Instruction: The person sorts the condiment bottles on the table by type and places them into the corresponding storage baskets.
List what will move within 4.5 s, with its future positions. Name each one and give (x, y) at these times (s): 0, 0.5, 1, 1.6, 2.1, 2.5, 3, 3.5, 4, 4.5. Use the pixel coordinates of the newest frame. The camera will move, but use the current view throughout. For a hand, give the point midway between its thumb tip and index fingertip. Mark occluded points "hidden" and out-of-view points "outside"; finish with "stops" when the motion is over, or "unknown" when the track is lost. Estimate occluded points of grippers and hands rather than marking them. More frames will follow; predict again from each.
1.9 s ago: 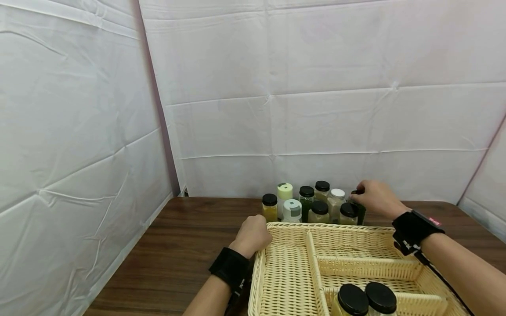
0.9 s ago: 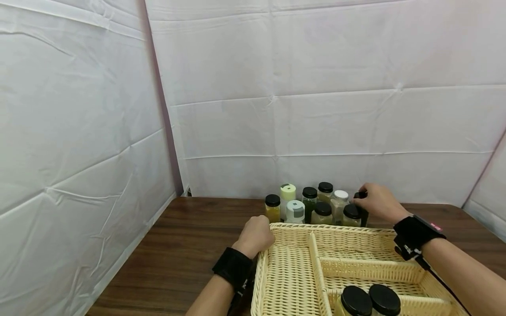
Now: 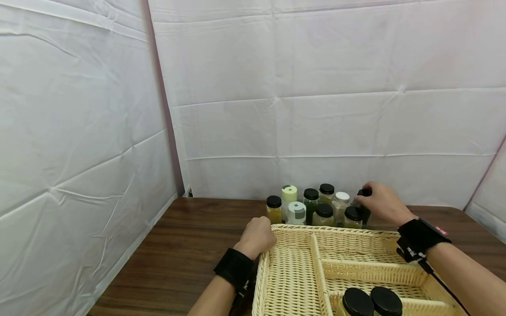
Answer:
black-lidded jar of green herbs: (363, 205) (365, 194) (365, 185) (353, 188) (346, 201) (343, 213) (341, 222) (339, 234) (335, 239) (332, 242)
right hand: (356, 193) (362, 179) (364, 170) (352, 173) (345, 184) (338, 195) (333, 205) (330, 218) (325, 225) (322, 231)

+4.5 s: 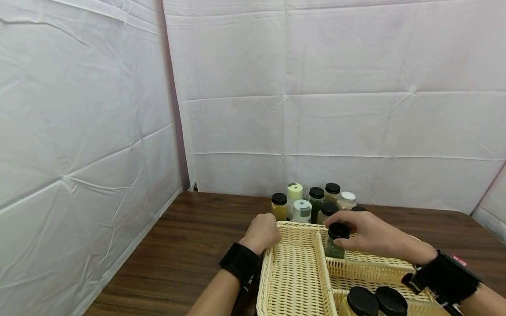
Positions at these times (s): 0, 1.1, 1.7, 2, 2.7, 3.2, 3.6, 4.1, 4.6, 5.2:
black-lidded jar of tan powder: (358, 210) (358, 210) (358, 210) (358, 210) (358, 210) (358, 210) (358, 210) (358, 210) (354, 221) (354, 220)
right hand: (327, 230) (325, 231) (326, 228) (328, 218) (340, 200) (346, 200) (349, 203) (350, 204) (350, 209) (349, 211)

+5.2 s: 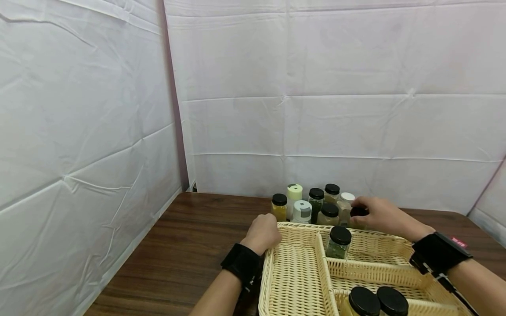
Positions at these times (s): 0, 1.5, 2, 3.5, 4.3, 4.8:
right hand: (349, 211) (349, 212) (348, 211) (351, 201) (352, 197) (352, 197)

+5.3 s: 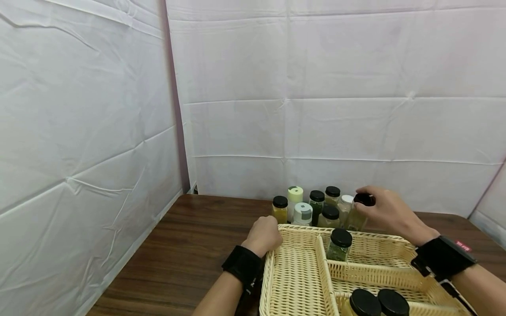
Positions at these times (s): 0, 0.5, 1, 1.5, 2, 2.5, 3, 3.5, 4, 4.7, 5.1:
black-lidded jar of tan powder: (361, 212) (362, 210) (362, 210) (363, 211) (367, 216) (371, 221) (375, 228) (378, 235) (381, 239) (368, 256) (357, 263)
right hand: (354, 197) (357, 193) (357, 192) (358, 193) (362, 197) (366, 201) (370, 207) (371, 213) (374, 218) (359, 231) (349, 240)

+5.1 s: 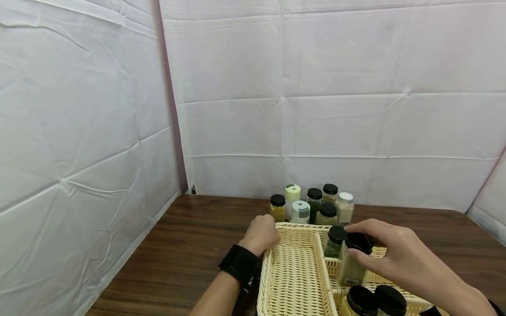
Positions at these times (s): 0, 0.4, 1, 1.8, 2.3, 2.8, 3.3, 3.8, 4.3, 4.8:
black-lidded jar of tan powder: (354, 260) (351, 263) (345, 265) (344, 269) stops
right hand: (346, 237) (341, 241) (335, 246) (332, 254) (332, 254) (334, 254) (336, 250) (343, 236) (343, 222) (339, 212)

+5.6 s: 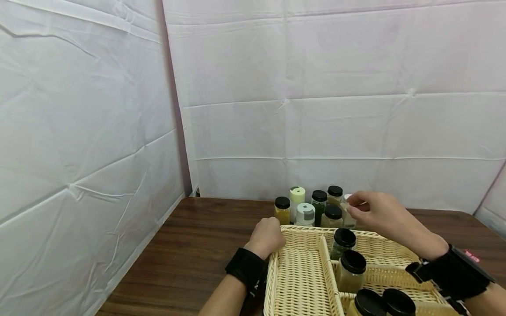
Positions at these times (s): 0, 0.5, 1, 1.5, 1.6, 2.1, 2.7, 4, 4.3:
right hand: (344, 206) (345, 200) (346, 197) (348, 194) (349, 193) (349, 193) (344, 200) stops

